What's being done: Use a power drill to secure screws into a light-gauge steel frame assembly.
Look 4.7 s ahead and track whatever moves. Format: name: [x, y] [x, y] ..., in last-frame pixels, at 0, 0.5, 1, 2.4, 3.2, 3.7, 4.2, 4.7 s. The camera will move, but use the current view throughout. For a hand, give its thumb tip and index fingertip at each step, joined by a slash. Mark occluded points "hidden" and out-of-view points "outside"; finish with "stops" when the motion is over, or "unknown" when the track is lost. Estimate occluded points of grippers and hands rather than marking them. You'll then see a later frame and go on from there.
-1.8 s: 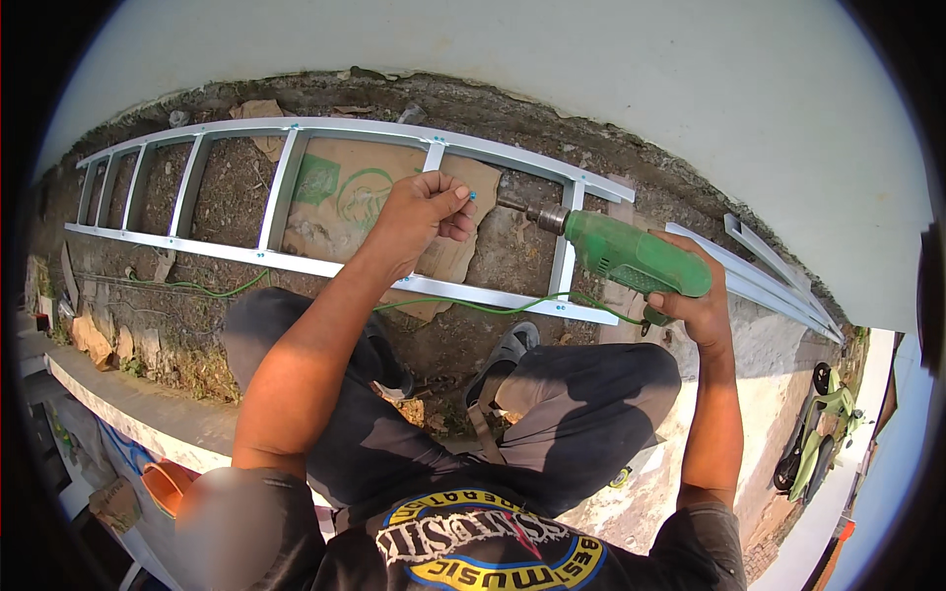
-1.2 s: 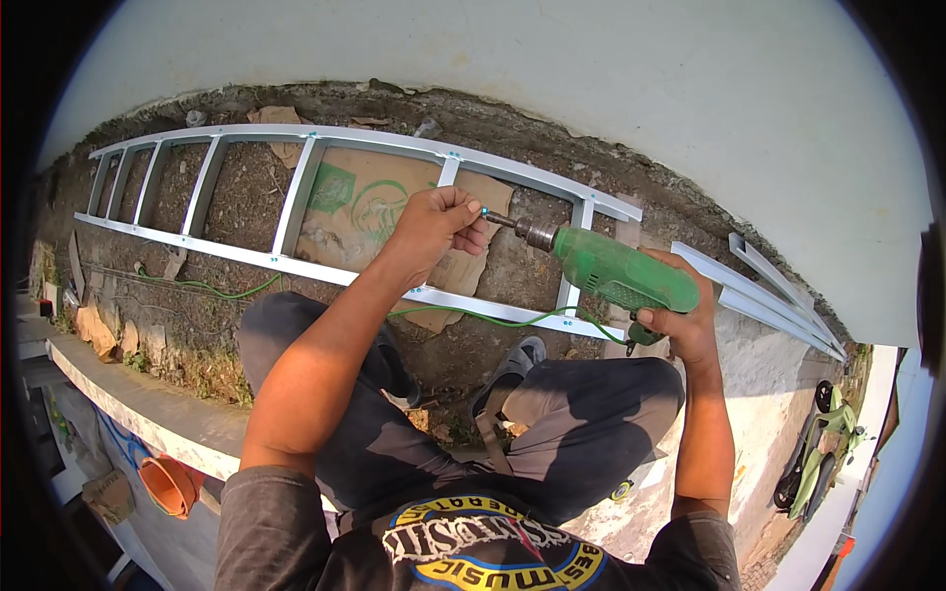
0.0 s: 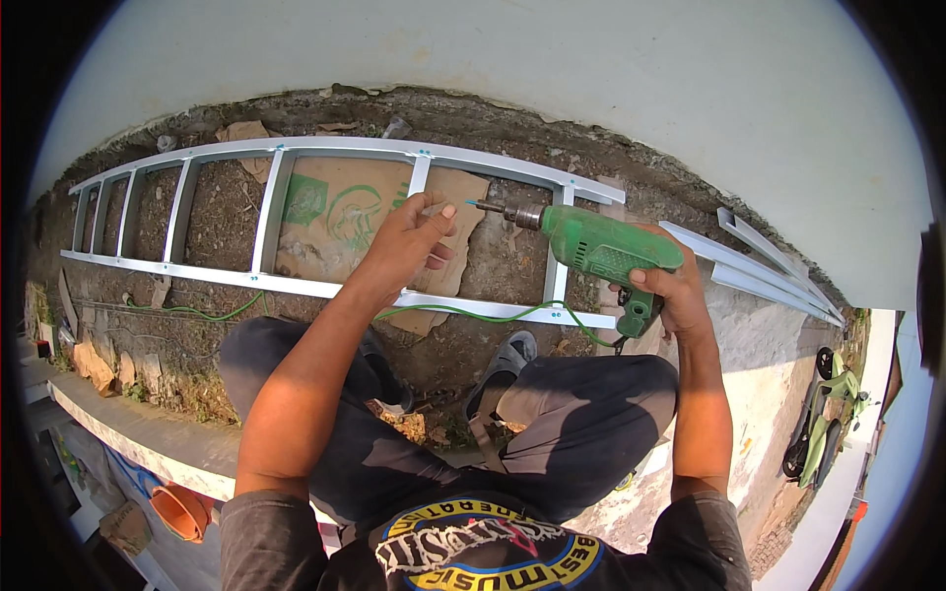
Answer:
green corded power drill: [606, 248] [618, 185] [612, 183] [597, 165] [597, 168] [592, 168] [533, 149] [214, 196]
single blue screw: [471, 202] [578, 180] stops
left hand: [452, 209]/[447, 212] [440, 223]/[430, 215] [434, 223]/[427, 212] [425, 220]/[417, 207] [415, 218]/[409, 206] [412, 217]/[406, 208] [435, 183]/[449, 188] [214, 155]/[207, 147]
right hand: [637, 273]/[627, 228] [615, 176]/[623, 179] [611, 177]/[618, 180] [599, 157]/[609, 164] [599, 163]/[608, 167] [607, 176]/[607, 163] [548, 164]/[548, 141] [580, 246]/[592, 232]

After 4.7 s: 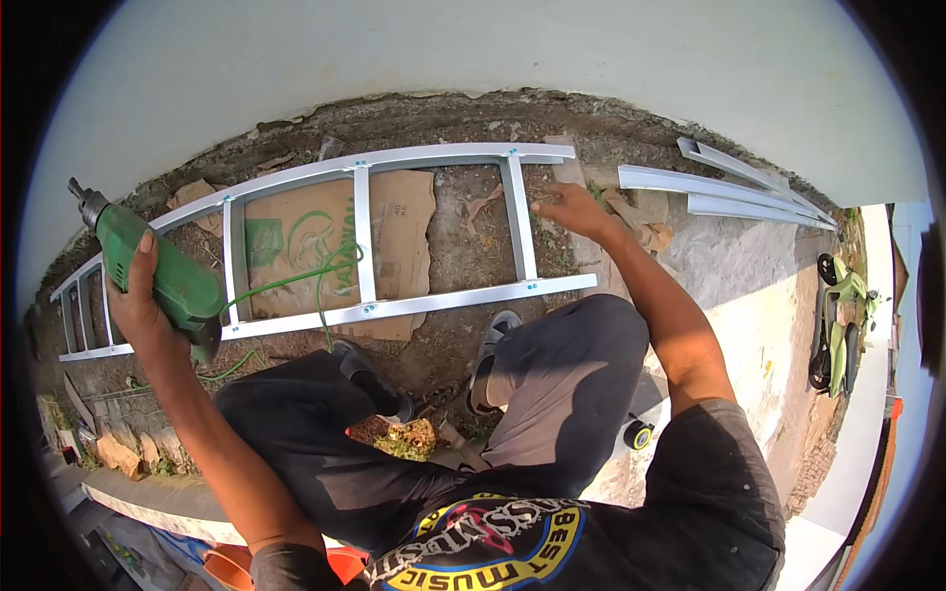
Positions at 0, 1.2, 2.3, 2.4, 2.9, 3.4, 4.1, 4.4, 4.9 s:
green corded power drill: [160, 275] [137, 574] [135, 524] [128, 524] hidden hidden hidden [157, 538] [148, 528]
ladder-shaped steel frame: [259, 259] [244, 260] [342, 242] [342, 246] [334, 251] [325, 254] [356, 230] [395, 222] [364, 238]
right hand: [529, 213]/[540, 196] [516, 252]/[525, 242] [631, 247]/[642, 231] [628, 237]/[635, 225] [507, 251]/[538, 240] [484, 270]/[498, 256] [545, 248]/[560, 218] [637, 245]/[641, 217] [652, 234]/[657, 223]

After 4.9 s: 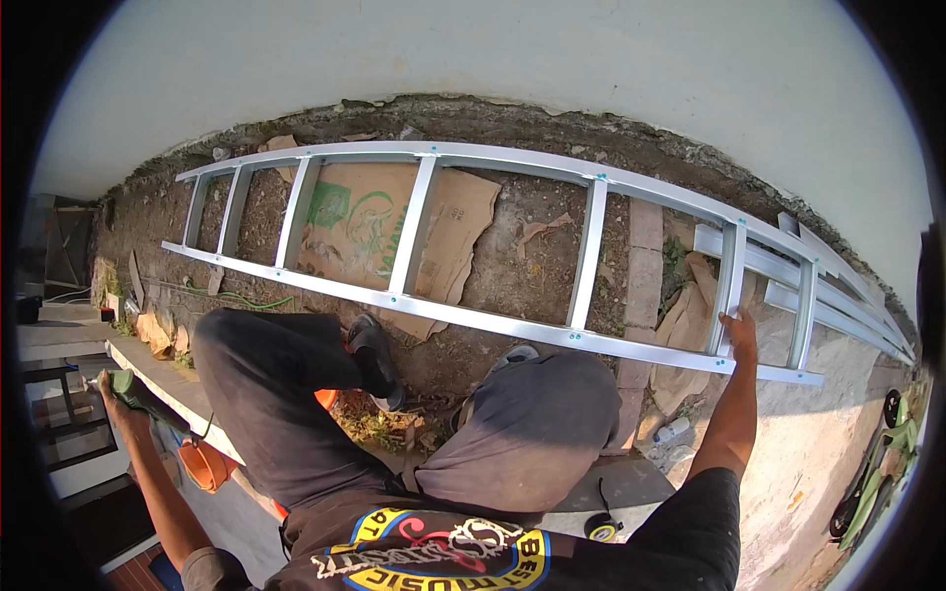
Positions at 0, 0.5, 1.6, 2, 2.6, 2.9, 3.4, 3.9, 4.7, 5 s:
green corded power drill: [133, 392] [145, 365] [104, 345] [106, 386] [76, 408] [130, 306] [351, 325] [362, 302] [457, 307] [450, 303]
orange bucket with wire handle: [325, 397] [325, 397] [325, 397] [325, 397] [325, 397] [310, 368] [335, 356] [209, 369] [169, 402] [157, 404]
handful of blue screws: hidden hidden hidden hidden hidden hidden hidden [218, 359] [203, 384] [195, 381]
left hand: [103, 371]/[111, 368] [122, 348]/[129, 340] [94, 329]/[106, 302] [100, 366]/[112, 338] [114, 338]/[122, 301] [272, 365]/[258, 363] [300, 377]/[304, 371] [193, 389]/[189, 383] [149, 437]/[146, 429] [135, 442]/[133, 432]
right hand: [718, 314]/[730, 304] [663, 301]/[687, 274] [342, 287]/[355, 193] [228, 353]/[246, 257] [111, 373]/[100, 297] [180, 336]/[201, 235] [400, 371]/[431, 312] [422, 307]/[439, 274] [484, 296]/[474, 291] [474, 294]/[470, 295]

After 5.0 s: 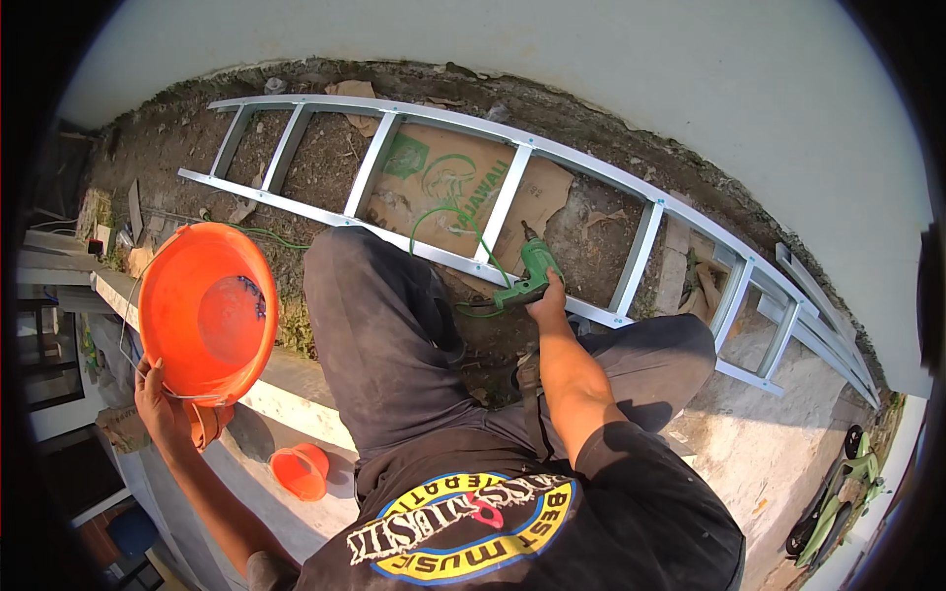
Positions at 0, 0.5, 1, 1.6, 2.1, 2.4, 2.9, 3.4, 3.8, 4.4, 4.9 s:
green corded power drill: [535, 269] [590, 285] stops
orange bucket with wire handle: [208, 315] [231, 210] [495, 231] [485, 290] [497, 326] [511, 329] [496, 336] [500, 338] [499, 337] [411, 308] [246, 245]
handful of blue screws: [254, 298] [272, 192] [458, 257] [477, 297] [487, 320] [492, 331] [517, 304] [513, 298] [510, 292] [502, 281] [526, 262]
left hand: [155, 363]/[153, 350] [157, 234]/[155, 218] [477, 130]/[468, 116] [543, 222]/[542, 220] [541, 249]/[531, 244] [539, 235]/[528, 227] [515, 234]/[510, 223] [530, 241]/[524, 231] [516, 234]/[511, 224] [366, 174]/[376, 169] [178, 285]/[188, 268]
right hand: [552, 267]/[542, 268] [504, 182]/[517, 152] [483, 207]/[479, 195] [459, 293]/[445, 287] [458, 319]/[448, 316] [477, 322]/[472, 312] [498, 264]/[497, 293] [485, 323]/[485, 316] [488, 306]/[489, 299] [549, 221]/[474, 224] [555, 225]/[520, 227]

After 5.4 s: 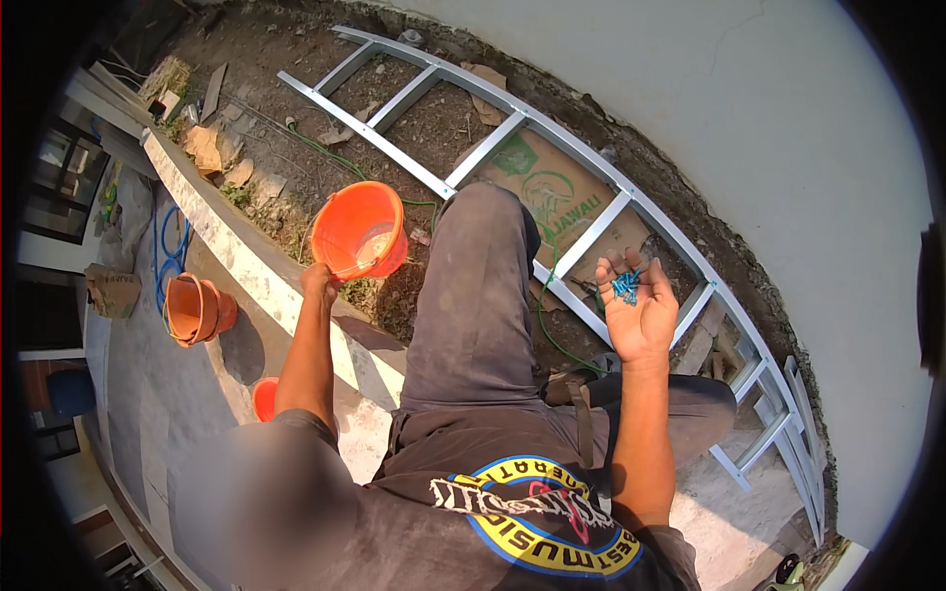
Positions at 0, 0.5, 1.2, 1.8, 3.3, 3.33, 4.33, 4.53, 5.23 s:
green corded power drill: [634, 320] [634, 320] [634, 320] hidden [608, 309] [610, 310] [721, 266] [782, 273] [715, 263]
orange bucket with wire handle: [359, 232] [384, 262] [373, 257] stops
handful of blue screws: [627, 285] [570, 258] [577, 261] [564, 259] [556, 177] [557, 174] [574, 167] [575, 165] [565, 184]
left hand: [328, 264]/[331, 257] [343, 261]/[317, 260] [560, 221]/[593, 217] [552, 220]/[592, 218] [586, 150]/[594, 160] [583, 146]/[592, 157] [597, 144]/[597, 154] [603, 141]/[600, 154] [579, 153]/[587, 164]
right hand: [657, 262]/[631, 254] [618, 220]/[569, 212] [572, 250]/[580, 214] [578, 271]/[586, 267] [624, 319]/[632, 324] [621, 325]/[631, 329] [709, 314]/[715, 316] [759, 312]/[764, 297] [718, 304]/[710, 262]

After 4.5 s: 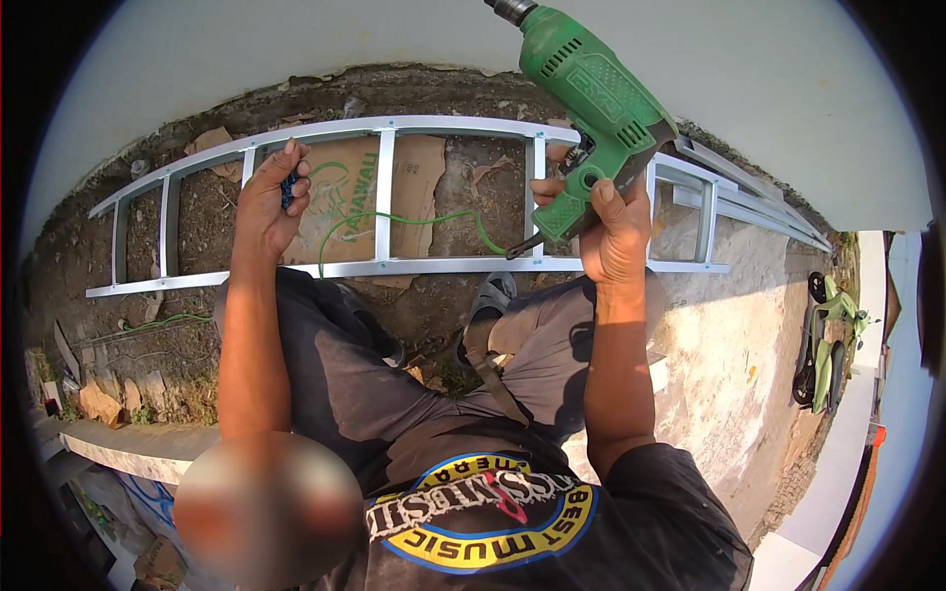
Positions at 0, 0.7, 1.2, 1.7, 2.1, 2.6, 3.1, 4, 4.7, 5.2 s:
green corded power drill: [594, 98] [482, 166] [414, 228] [413, 221] [414, 227] [411, 231] [424, 239] [544, 223] [437, 266] [415, 284]
handful of blue screws: [288, 188] [302, 204] [276, 212] [282, 210] [288, 208] [275, 211] [280, 228] [288, 218] [282, 218] [276, 217]
single blue screw: hidden hidden hidden hidden hidden [280, 176] [294, 191] [386, 223] [378, 261] [380, 275]
left hand: [290, 142]/[304, 150] [288, 168]/[306, 167] [263, 172]/[272, 179] [268, 171]/[280, 176] [275, 169]/[288, 175] [258, 171]/[272, 179] [279, 180]/[287, 193] [286, 177]/[299, 184] [278, 181]/[290, 187] [266, 178]/[279, 185]
right hand: [589, 174]/[590, 142] [513, 219]/[480, 166] [457, 260]/[437, 215] [448, 250]/[435, 201] [449, 255]/[434, 208] [445, 268]/[425, 215] [458, 273]/[437, 222] [563, 264]/[559, 192] [462, 291]/[440, 248] [437, 308]/[415, 269]

